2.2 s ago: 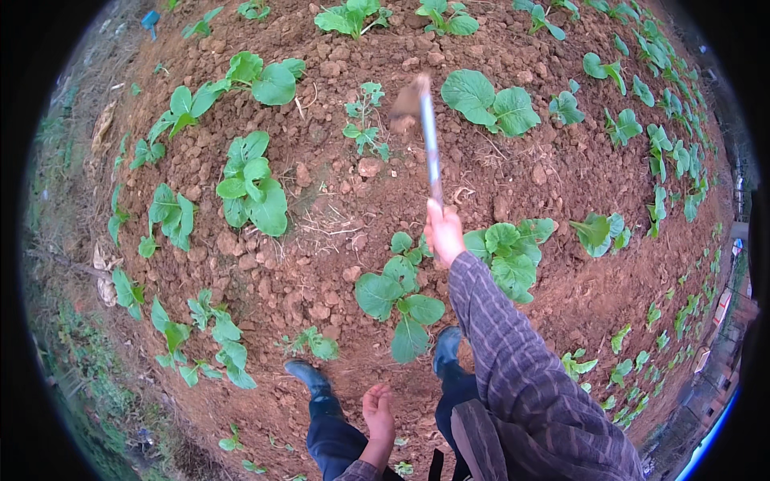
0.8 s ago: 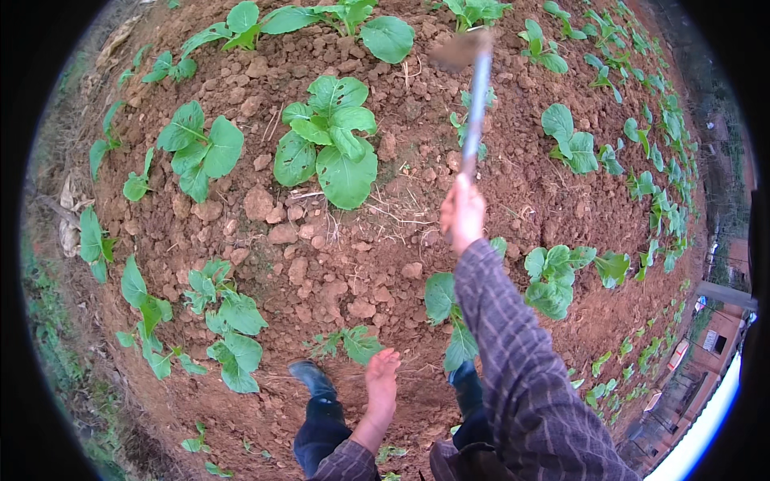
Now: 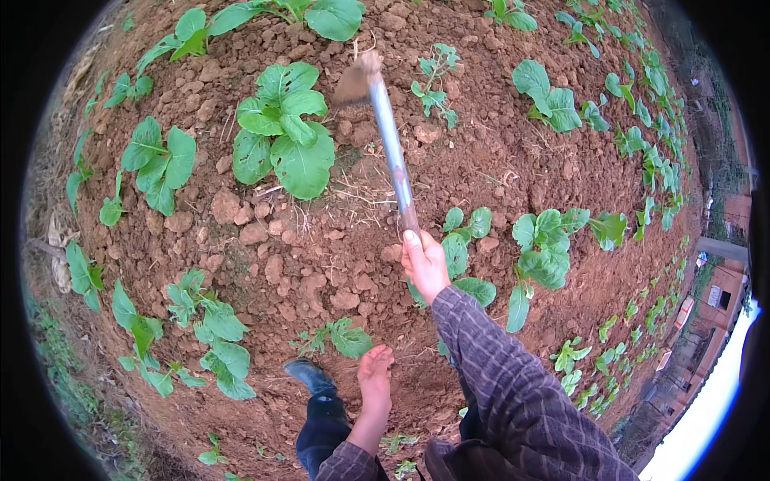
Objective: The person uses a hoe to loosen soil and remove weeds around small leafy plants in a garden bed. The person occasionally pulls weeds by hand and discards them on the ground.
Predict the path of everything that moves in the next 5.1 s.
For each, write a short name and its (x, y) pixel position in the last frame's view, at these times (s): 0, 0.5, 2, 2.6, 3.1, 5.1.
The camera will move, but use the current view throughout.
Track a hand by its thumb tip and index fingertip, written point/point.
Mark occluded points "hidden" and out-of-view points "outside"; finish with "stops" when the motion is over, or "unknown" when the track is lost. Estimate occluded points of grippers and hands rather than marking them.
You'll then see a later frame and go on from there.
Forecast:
short hoe with metal handle: (390, 142) (411, 130) (418, 150) (567, 122) (535, 161) (490, 217)
right hand: (406, 232)/(404, 249) (426, 236)/(423, 257) (458, 273)/(461, 280) (538, 197)/(522, 215) (510, 267)/(504, 282) (504, 317)/(506, 325)

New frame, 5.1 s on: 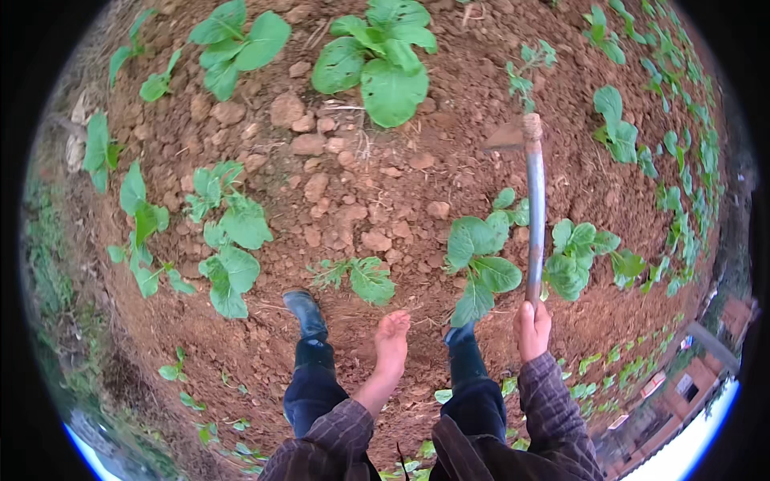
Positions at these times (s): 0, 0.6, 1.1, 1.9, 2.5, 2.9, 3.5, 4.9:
short hoe with metal handle: (537, 202) (363, 170) (320, 176) (358, 236) (356, 237) (343, 238) (343, 240) (338, 232)
left hand: (403, 317)/(401, 309) (377, 317)/(376, 313) (268, 307)/(263, 295) (211, 200)/(207, 167) (199, 169)/(193, 167) (194, 173)/(191, 170) (217, 195)/(224, 177) (209, 254)/(220, 239)
right hand: (524, 301)/(522, 310) (390, 258)/(392, 273) (340, 265)/(342, 284) (326, 331)/(333, 339) (329, 326)/(335, 336) (312, 320)/(319, 334) (306, 321)/(313, 330) (310, 319)/(317, 324)

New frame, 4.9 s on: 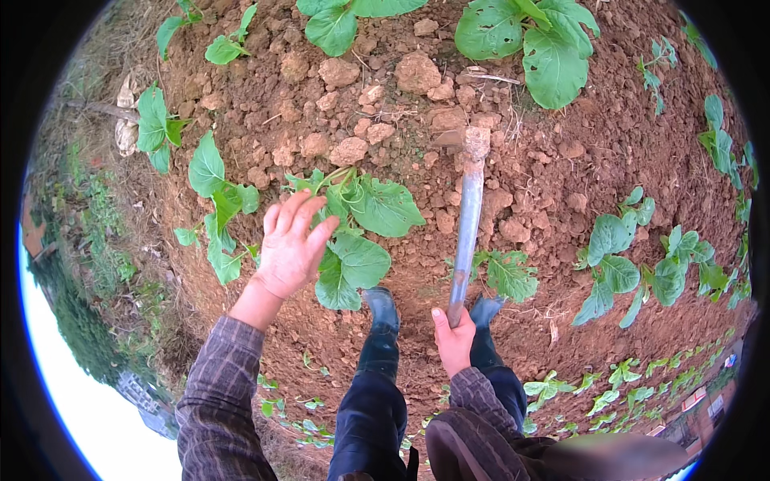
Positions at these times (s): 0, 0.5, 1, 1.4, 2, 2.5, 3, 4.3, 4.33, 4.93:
short hoe with metal handle: (470, 216) (470, 213) (498, 224) (495, 226) (493, 228) (506, 229) (570, 273) (523, 243) (522, 242) (498, 241)
left hand: (321, 240)/(340, 223) (334, 215)/(352, 183) (327, 214)/(327, 179) (349, 212)/(336, 188) (312, 180)/(309, 174) (407, 303)/(409, 283) (486, 294)/(480, 290) (392, 335)/(388, 322) stops
right hand: (433, 313)/(439, 318) (439, 312)/(446, 316) (449, 316)/(446, 319) (448, 319)/(447, 323) (452, 319)/(449, 318) (463, 321)/(461, 325) (505, 327)/(494, 340) (467, 322)/(465, 334) (467, 321)/(465, 333) (461, 315)/(461, 328)

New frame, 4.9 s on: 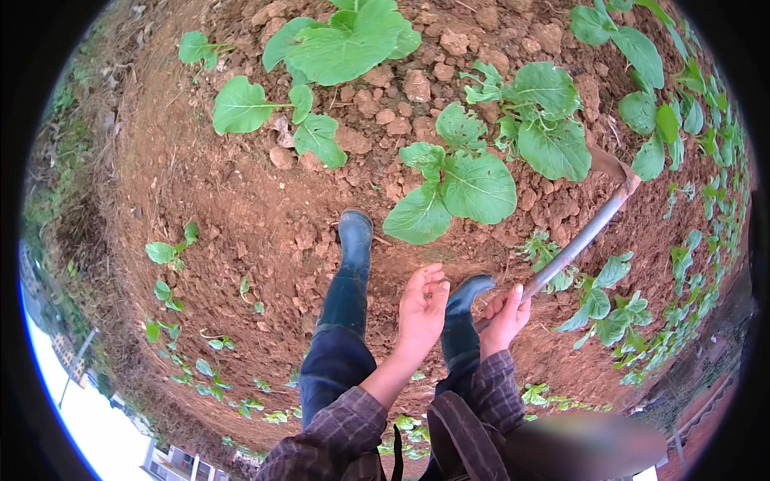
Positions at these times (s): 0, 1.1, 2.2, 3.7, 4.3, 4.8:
short hoe with metal handle: (586, 236) (556, 220) (560, 228) (554, 231) (563, 226) (607, 216)
left hand: (446, 285)/(439, 267) (472, 228)/(446, 207) (426, 183)/(423, 166) (467, 218)/(471, 194) (449, 263)/(453, 239) (444, 347)/(444, 328)
right hand: (520, 286)/(510, 299) (510, 280)/(496, 292) (515, 276)/(498, 289) (512, 268)/(494, 283) (507, 268)/(493, 283) (520, 299)/(524, 300)

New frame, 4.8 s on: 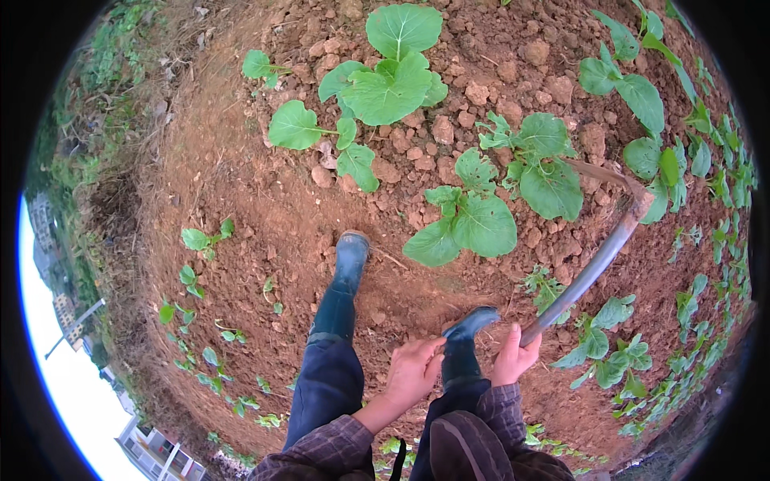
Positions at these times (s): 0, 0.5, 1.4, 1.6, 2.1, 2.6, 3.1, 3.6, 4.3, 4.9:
short hoe with metal handle: (603, 256) (341, 337) (435, 200) (308, 316) (305, 270) (355, 258) (207, 252) (266, 135) (205, 163) (154, 174)
left hand: (441, 359)/(444, 342) (418, 376)/(416, 364) (401, 336)/(399, 324) (404, 339)/(402, 327) (391, 333)/(391, 322) (391, 333)/(392, 321) (388, 325)/(388, 314) (341, 302)/(345, 291) (319, 279)/(321, 269) (248, 236)/(254, 223)
right hand: (516, 327)/(520, 328) (440, 380)/(454, 362) (522, 213)/(552, 205) (386, 302)/(408, 273) (368, 245)/(391, 215) (434, 226)/(456, 203) (264, 230)/(286, 203) (304, 142)/(337, 133) (251, 160)/(274, 147) (193, 162)/(215, 147)

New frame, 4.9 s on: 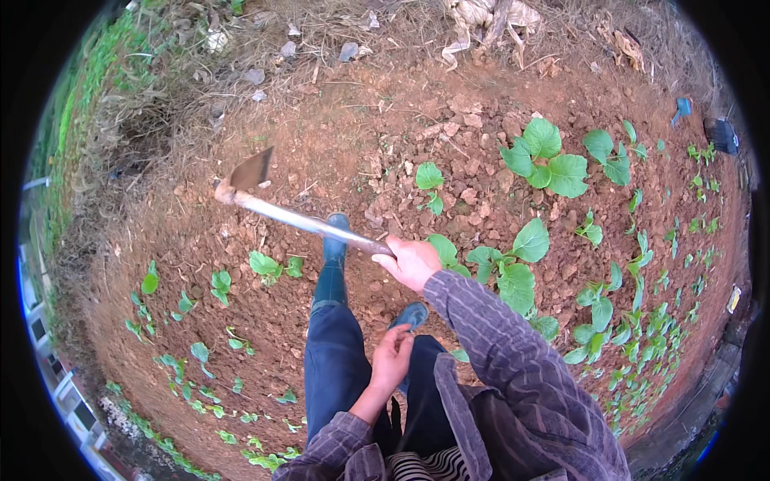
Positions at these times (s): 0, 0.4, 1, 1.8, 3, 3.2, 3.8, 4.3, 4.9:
short hoe with metal handle: (295, 219) (391, 177) (369, 191) (384, 177) (470, 171) (476, 189) (470, 143) (501, 153) (495, 133)
left hand: (410, 340)/(409, 328) (377, 306)/(377, 300) (354, 289)/(354, 282) (350, 292)/(352, 282) (354, 283)/(355, 274) (373, 270)/(375, 261) (392, 183)/(397, 177) (404, 162)/(409, 158) (414, 161)/(418, 158)
right hand: (375, 259)/(391, 251) (429, 237)/(445, 243) (406, 233)/(426, 235) (419, 231)/(431, 236) (480, 237)/(482, 250) (479, 251)/(476, 264) (469, 197)/(465, 212) (473, 193)/(466, 204) (478, 173)/(475, 186)

